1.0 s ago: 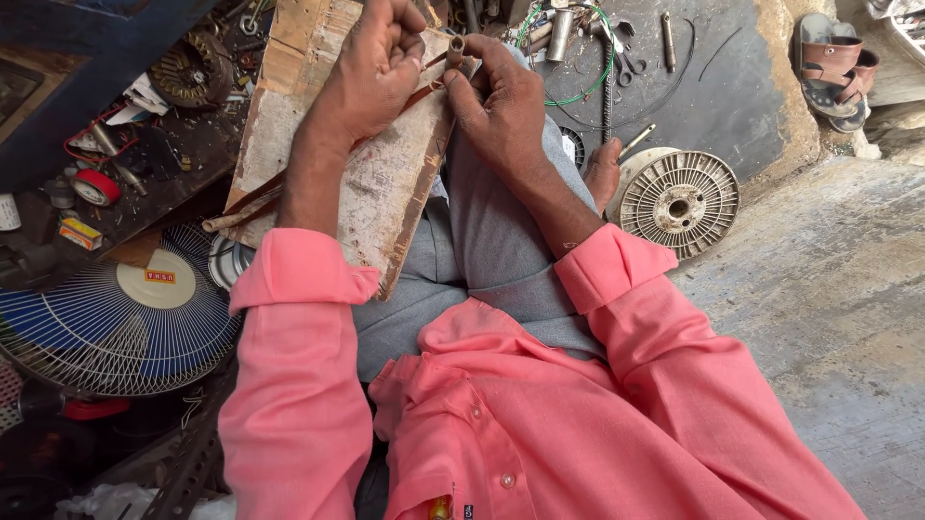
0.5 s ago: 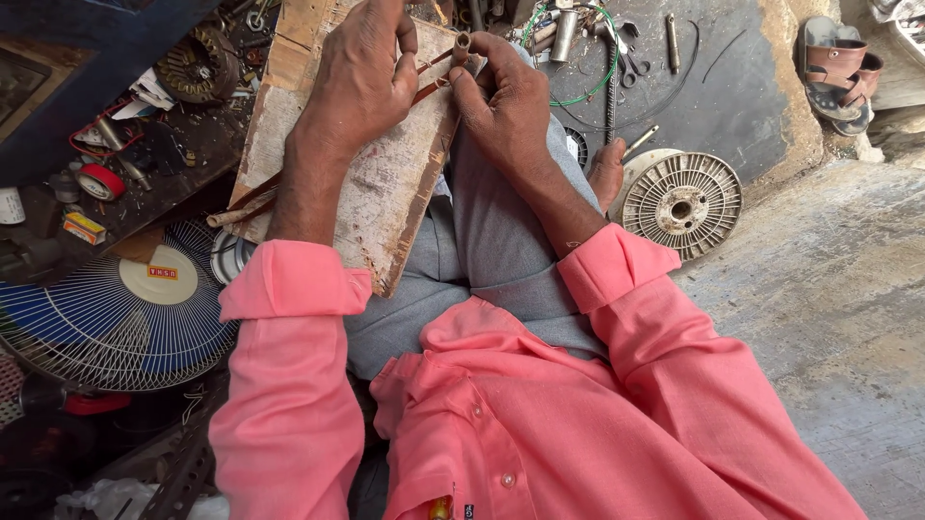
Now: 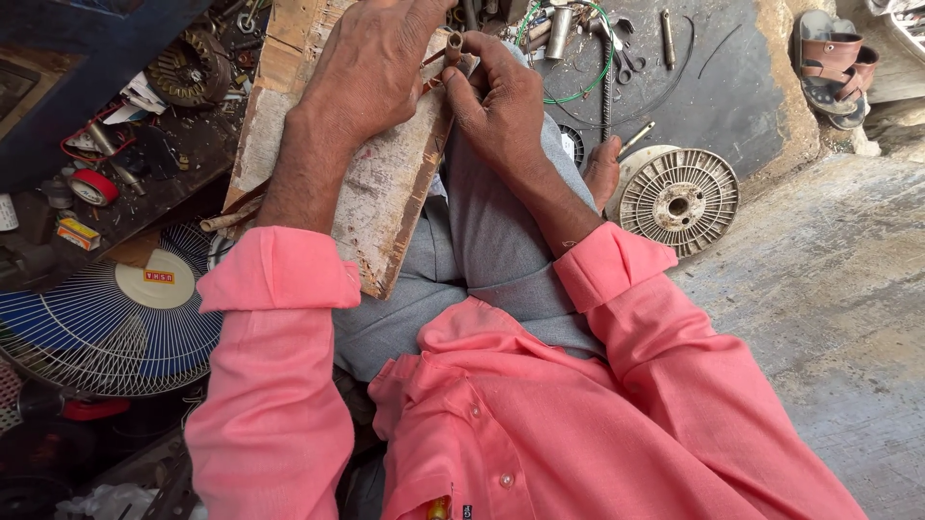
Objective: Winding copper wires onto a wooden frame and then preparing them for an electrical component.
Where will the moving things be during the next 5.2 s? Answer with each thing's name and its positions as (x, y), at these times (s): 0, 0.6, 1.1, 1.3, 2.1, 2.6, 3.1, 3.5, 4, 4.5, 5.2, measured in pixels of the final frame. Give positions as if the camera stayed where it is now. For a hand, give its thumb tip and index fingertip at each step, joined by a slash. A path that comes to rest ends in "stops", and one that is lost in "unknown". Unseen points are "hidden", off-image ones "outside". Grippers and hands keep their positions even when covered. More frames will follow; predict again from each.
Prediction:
copper wire coil: (426, 87) (423, 88) (429, 85) (377, 125) (428, 87) (362, 139) (359, 140) (366, 127) (418, 94) (366, 133) (366, 132)
left hand: (421, 60)/outside (412, 55)/outside (415, 64)/(432, 16) (405, 57)/(415, 15) (418, 67)/(439, 12) (411, 56)/(418, 20) (416, 69)/(439, 24) (393, 41)/(396, 29) (418, 59)/(443, 5) (404, 53)/(410, 36) (397, 60)/(402, 45)

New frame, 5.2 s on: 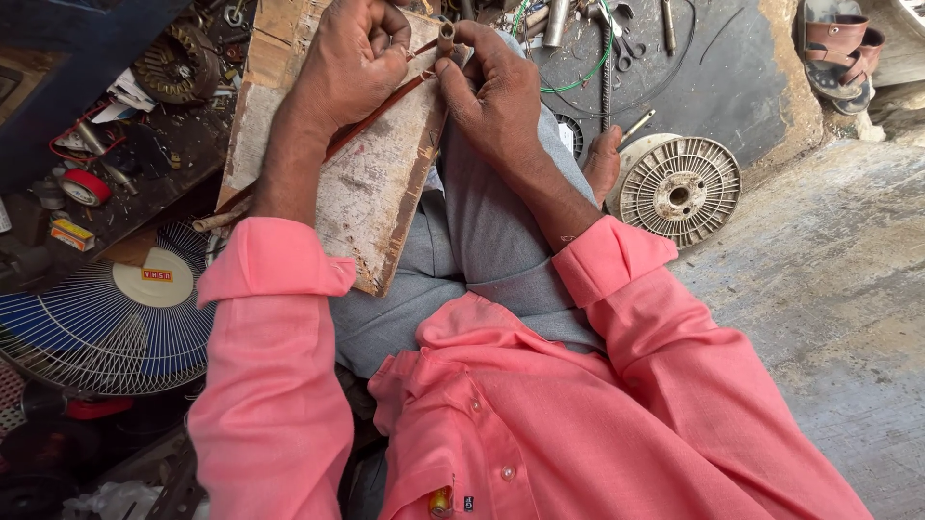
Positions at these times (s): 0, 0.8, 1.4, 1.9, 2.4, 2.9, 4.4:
copper wire coil: (361, 124) (356, 130) (356, 128) (354, 130) (362, 122) (407, 85) (278, 173)
left hand: (392, 50)/(397, 35) (396, 43)/(397, 26) (399, 37)/(397, 21) (398, 41)/(401, 35) (384, 43)/(388, 40) (395, 42)/(397, 30) (403, 46)/outside

